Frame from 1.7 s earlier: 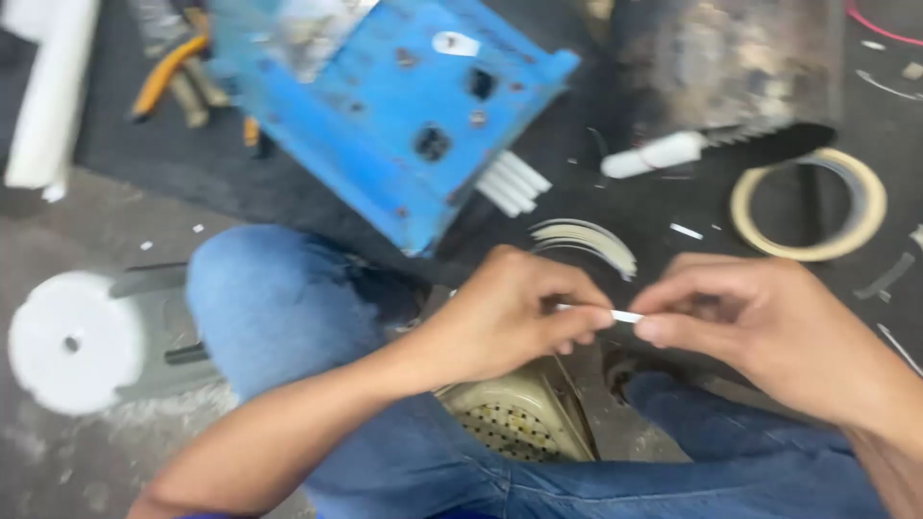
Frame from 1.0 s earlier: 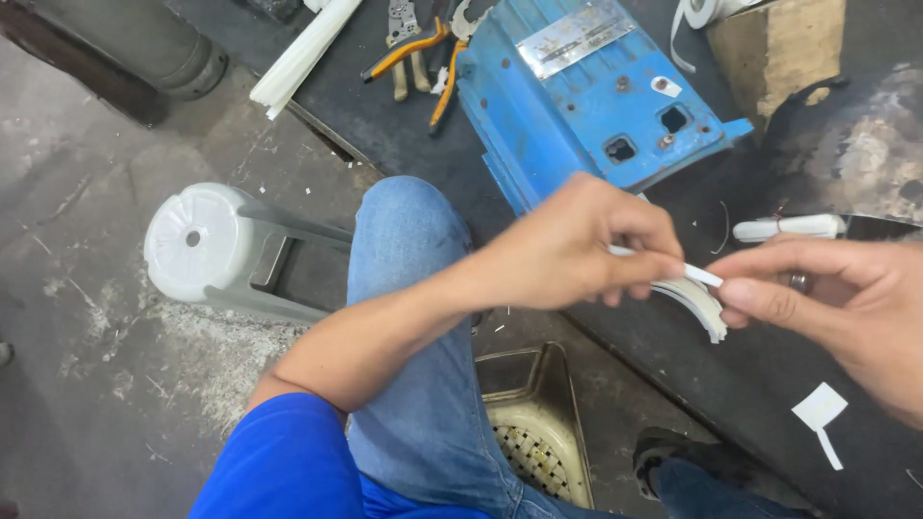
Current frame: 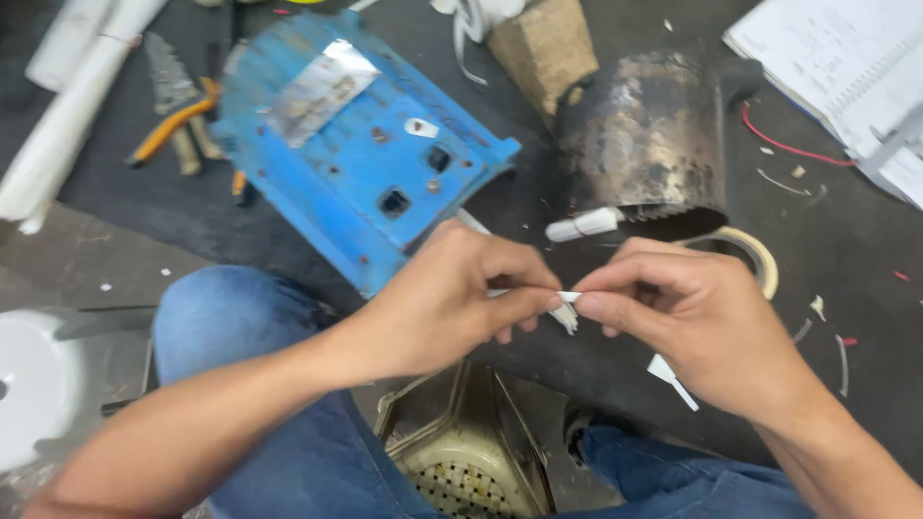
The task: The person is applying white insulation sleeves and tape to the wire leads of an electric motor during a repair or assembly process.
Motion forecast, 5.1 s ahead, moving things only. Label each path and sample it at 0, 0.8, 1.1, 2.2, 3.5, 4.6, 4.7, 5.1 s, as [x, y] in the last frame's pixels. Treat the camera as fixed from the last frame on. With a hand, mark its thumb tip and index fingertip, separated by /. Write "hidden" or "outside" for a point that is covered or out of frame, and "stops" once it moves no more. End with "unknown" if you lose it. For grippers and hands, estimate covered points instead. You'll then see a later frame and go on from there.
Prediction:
white insulation paper strip: [562, 296] [564, 303] [562, 311] [571, 303] [574, 276] [590, 310] [588, 310] [581, 310]
left hand: [566, 302]/[559, 318] [568, 313]/[578, 322] [565, 317]/[573, 335] [572, 310]/[586, 318] [562, 284]/[574, 290] [569, 317]/[580, 282] [568, 319]/[580, 284] [572, 318]/[582, 289]
right hand: [579, 305]/[572, 306] [588, 305]/[574, 298] [577, 319]/[571, 311] [589, 298]/[585, 302] [562, 301]/[558, 269] [588, 328]/[587, 290] [588, 326]/[589, 291] [585, 316]/[590, 292]

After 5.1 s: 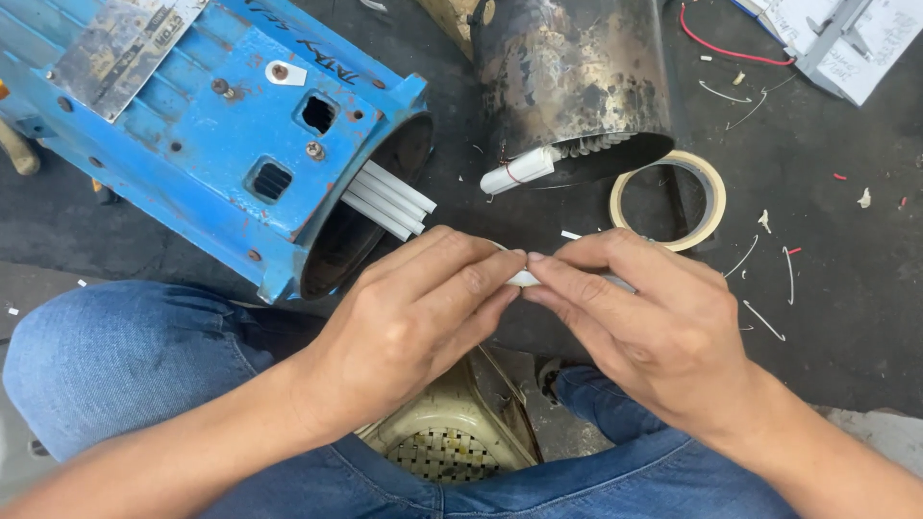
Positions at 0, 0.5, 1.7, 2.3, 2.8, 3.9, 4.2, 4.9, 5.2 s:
white insulation paper strip: [526, 280] [503, 282] [539, 275] [520, 285] [511, 291] [524, 266] [525, 280] stops
left hand: [516, 293]/[524, 258] [490, 291]/[496, 270] [510, 289]/[510, 266] [511, 283]/[504, 257] [492, 287]/[487, 282] [479, 262]/[488, 251] [508, 268]/[505, 250] [494, 274]/[495, 268] [509, 269]/[506, 261]
right hand: [532, 284]/[534, 258] [517, 280]/[511, 271] [535, 283]/[532, 247] [529, 283]/[529, 267] [523, 284]/[525, 278] [534, 275]/[527, 249] [523, 294]/[530, 262] [536, 286]/[530, 266] [534, 285]/[535, 268]

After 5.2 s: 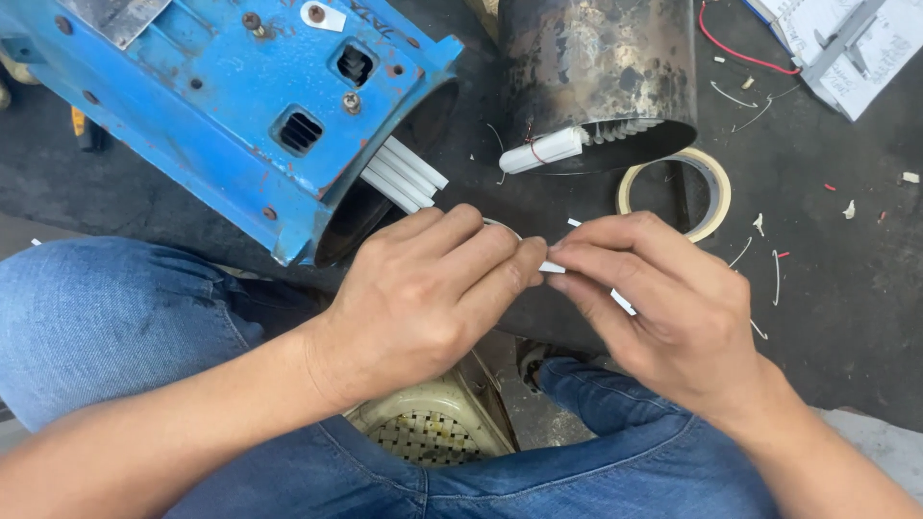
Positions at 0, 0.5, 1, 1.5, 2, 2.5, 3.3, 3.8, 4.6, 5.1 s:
white insulation paper strip: [551, 267] [545, 264] [541, 243] hidden hidden hidden hidden hidden hidden hidden
white insulation paper strip: hidden hidden hidden hidden hidden hidden [531, 249] [548, 258] [518, 267] [507, 276]
left hand: [536, 249]/[532, 242] [532, 262]/[524, 253] [537, 270]/[530, 190] [311, 86]/[327, 27] [302, 87]/[317, 32] [522, 270]/[545, 259] [502, 256]/[517, 239] [518, 261]/[531, 262] [515, 283]/[519, 263] [503, 281]/[504, 291]
right hand: [554, 269]/[557, 252] [545, 271]/[554, 250] [551, 250]/[555, 234] [442, 201]/[463, 214] [479, 242]/[483, 215] [517, 229]/[524, 242] [537, 261]/[570, 266] [551, 272]/[538, 253] [533, 274]/[525, 269] [513, 284]/[510, 283]

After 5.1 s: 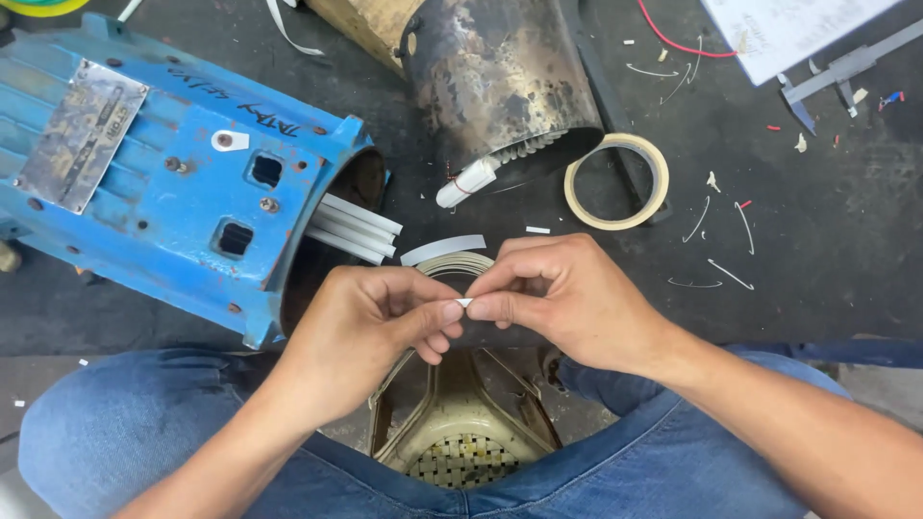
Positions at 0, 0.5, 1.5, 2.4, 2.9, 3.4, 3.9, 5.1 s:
white insulation paper strip: [463, 303] [468, 303] [478, 310] [479, 304] [484, 306] [476, 307] [483, 310] [474, 300]
left hand: [462, 308]/[467, 316] [462, 305]/[472, 321] [471, 312]/[477, 326] [473, 309]/[472, 337] [481, 312]/[487, 325] [474, 311]/[476, 338] [481, 319]/[492, 322] [473, 308]/[480, 311]
right hand: [466, 311]/[466, 310] [471, 310]/[470, 312] [483, 314]/[481, 318] [482, 306]/[486, 312] [495, 319]/[479, 306] [487, 298]/[497, 314] [493, 315]/[485, 316] [486, 293]/[491, 299]

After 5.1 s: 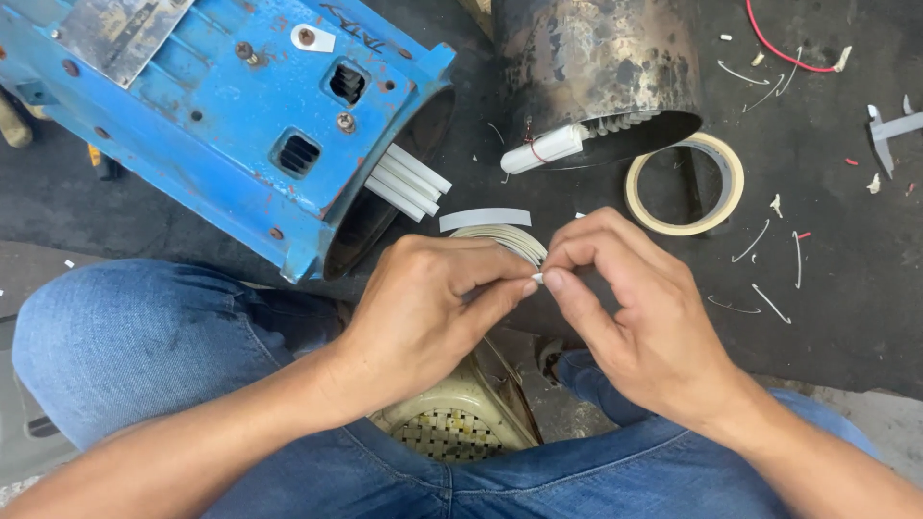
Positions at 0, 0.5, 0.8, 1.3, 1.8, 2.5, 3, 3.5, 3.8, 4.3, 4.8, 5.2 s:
white insulation paper strip: [535, 277] [525, 270] [549, 268] [553, 269] [544, 272] [543, 276] [547, 278] [554, 270] [551, 275] [542, 283] [554, 279] [551, 281]
left hand: [535, 284]/[539, 289] [540, 284]/[539, 274] [542, 270]/[540, 304] [549, 299]/[565, 247] [539, 285]/[548, 258] [532, 288]/[540, 272] [540, 283]/[542, 262] [534, 279]/[531, 246] [531, 277]/[538, 261] [524, 294]/[522, 285] [527, 273]/[536, 258] [533, 290]/[531, 279]
right hand: [552, 271]/[551, 279] [553, 262]/[556, 267] [550, 291]/[528, 244] [559, 289]/[550, 261] [550, 276]/[558, 254] [545, 276]/[553, 264] [560, 271]/[560, 267] [570, 281]/[579, 258] [566, 274]/[564, 265] [554, 278]/[554, 271] [548, 291]/[558, 263] [557, 275]/[558, 268]

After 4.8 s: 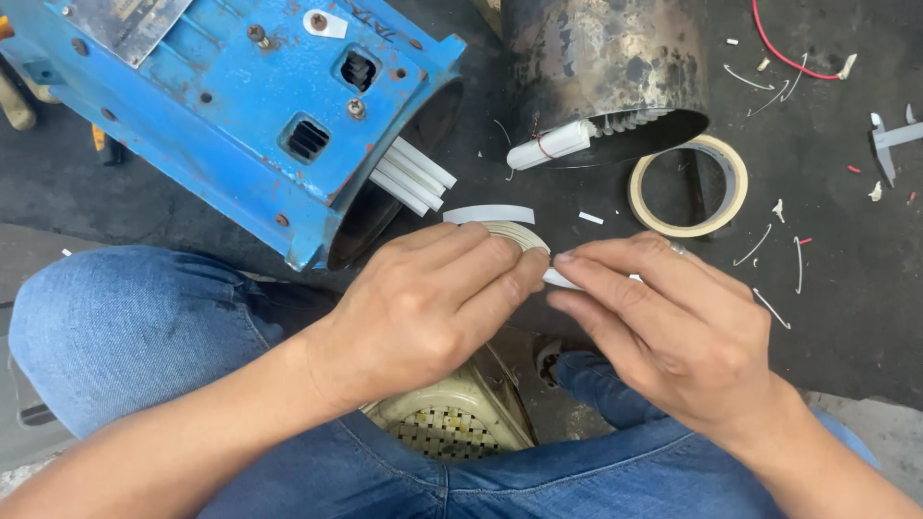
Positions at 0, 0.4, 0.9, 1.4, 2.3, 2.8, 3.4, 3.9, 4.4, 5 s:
white insulation paper strip: [558, 278] [555, 280] [549, 264] [540, 271] [560, 241] [569, 235] [553, 244] [513, 220] hidden hidden
left hand: [531, 272]/[540, 257] [536, 289]/[535, 277] [536, 274]/[533, 239] [520, 273]/[522, 268] [538, 285]/[532, 220] [515, 242]/[512, 222] [515, 246]/[504, 235] [419, 222]/[371, 68] [322, 144]/[289, 57] [440, 215]/[452, 182]
right hand: [551, 291]/[563, 262] [561, 274]/[562, 267] [562, 274]/[564, 252] [552, 271]/[554, 259] [585, 261]/[592, 238] [603, 243]/[617, 204] [567, 259]/[570, 225] [527, 234]/[531, 224] [414, 197]/[434, 177] [503, 221]/[503, 186]

